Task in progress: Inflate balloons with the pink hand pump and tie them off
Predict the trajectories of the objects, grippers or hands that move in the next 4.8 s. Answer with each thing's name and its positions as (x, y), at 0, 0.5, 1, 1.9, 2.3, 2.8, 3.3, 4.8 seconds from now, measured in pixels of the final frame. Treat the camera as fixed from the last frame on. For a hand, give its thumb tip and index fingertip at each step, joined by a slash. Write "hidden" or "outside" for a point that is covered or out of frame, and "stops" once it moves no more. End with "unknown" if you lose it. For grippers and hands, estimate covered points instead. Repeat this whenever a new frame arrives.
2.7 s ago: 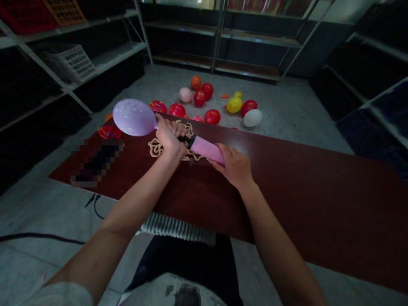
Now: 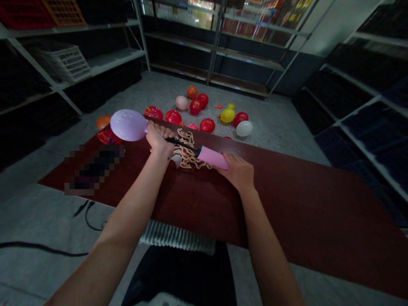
purple balloon: (129, 125) (113, 127) (122, 126) (138, 125) (113, 127) (114, 121) (146, 120) (125, 126)
pink hand pump: (212, 157) (220, 158) (217, 160) (207, 157) (219, 156) (220, 159) (210, 159) (221, 161)
left hand: (154, 120)/(156, 132) (135, 117)/(142, 132) unknown
right hand: (218, 165)/(222, 154) (226, 165)/(231, 154) (224, 168)/(228, 157) (213, 164)/(217, 153) (226, 162)/(229, 150) (225, 167)/(229, 155) (213, 169)/(218, 158) (225, 168)/(229, 157)

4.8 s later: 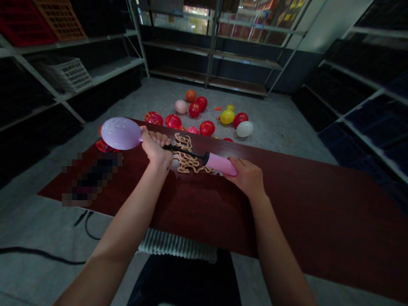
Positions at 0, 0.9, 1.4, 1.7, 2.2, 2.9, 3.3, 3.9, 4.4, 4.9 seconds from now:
purple balloon: (121, 133) (127, 131) (106, 133) (120, 129) (136, 130) (105, 132) (114, 134) (126, 132) (117, 135) (108, 139)
pink hand pump: (220, 164) (211, 162) (220, 161) (212, 163) (201, 161) (223, 160) (222, 164) (201, 163) (215, 159) (226, 161)
left hand: (148, 126)/(153, 140) (154, 127)/(155, 138) (138, 126)/(139, 137) (150, 125)/(154, 139) (163, 129)/(164, 144) (138, 127)/(140, 138) (148, 129)/(150, 140) (158, 131)/(162, 146) (152, 129)/(149, 141) (143, 129)/(143, 139)
right hand: (225, 171)/(228, 160) (216, 169)/(221, 157) (226, 167)/(232, 155) (216, 170)/(221, 158) (207, 172)/(212, 157) (231, 166)/(233, 155) (229, 169)/(233, 160) (209, 171)/(214, 163) (226, 165)/(228, 156) (233, 167)/(239, 159)

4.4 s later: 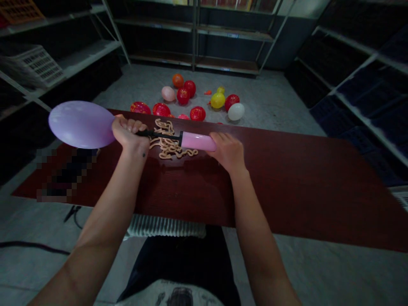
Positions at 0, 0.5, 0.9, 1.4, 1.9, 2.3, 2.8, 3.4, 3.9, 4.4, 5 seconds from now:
purple balloon: (82, 125) (72, 130) (82, 120) (94, 124) (71, 128) (65, 123) (78, 117) (75, 124) (68, 124) (74, 122) (79, 122)
pink hand pump: (196, 142) (207, 142) (184, 145) (185, 145) (207, 139) (206, 143) (183, 145) (195, 143) (207, 142) (192, 144) (184, 143)
left hand: (123, 116)/(122, 129) (114, 116)/(115, 128) (126, 115)/(134, 132) (130, 116)/(137, 130) (114, 110)/(129, 123) (112, 116)/(116, 127) (124, 111)/(138, 129) (120, 114)/(122, 127) (113, 117)/(115, 128) (120, 116)/(125, 127) (125, 112)/(135, 129)
right hand: (209, 147)/(211, 138) (216, 148)/(221, 139) (193, 154)/(200, 145) (194, 150)/(201, 141) (218, 143)/(221, 133) (213, 150)/(219, 142) (192, 153)/(200, 146) (205, 148)/(209, 139) (217, 148)/(220, 141) (201, 151)/(207, 142) (192, 150)/(201, 140)

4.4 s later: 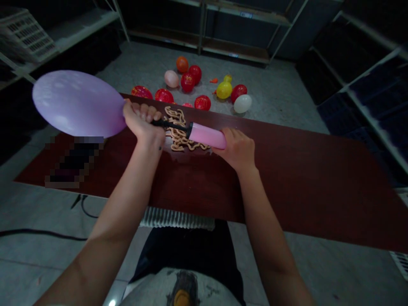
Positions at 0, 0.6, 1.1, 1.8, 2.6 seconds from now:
purple balloon: (79, 104) (85, 104) (73, 107) (80, 106) (90, 97)
pink hand pump: (206, 136) (198, 135) (218, 135) (215, 138) (203, 135)
left hand: (129, 100)/(135, 114) (136, 96)/(146, 116) (126, 97)/(132, 111) (125, 97)/(129, 112) (141, 95)/(151, 112)
right hand: (213, 144)/(221, 135) (205, 143)/(214, 132) (227, 140)/(231, 131) (222, 145)/(229, 138) (208, 144)/(217, 133)

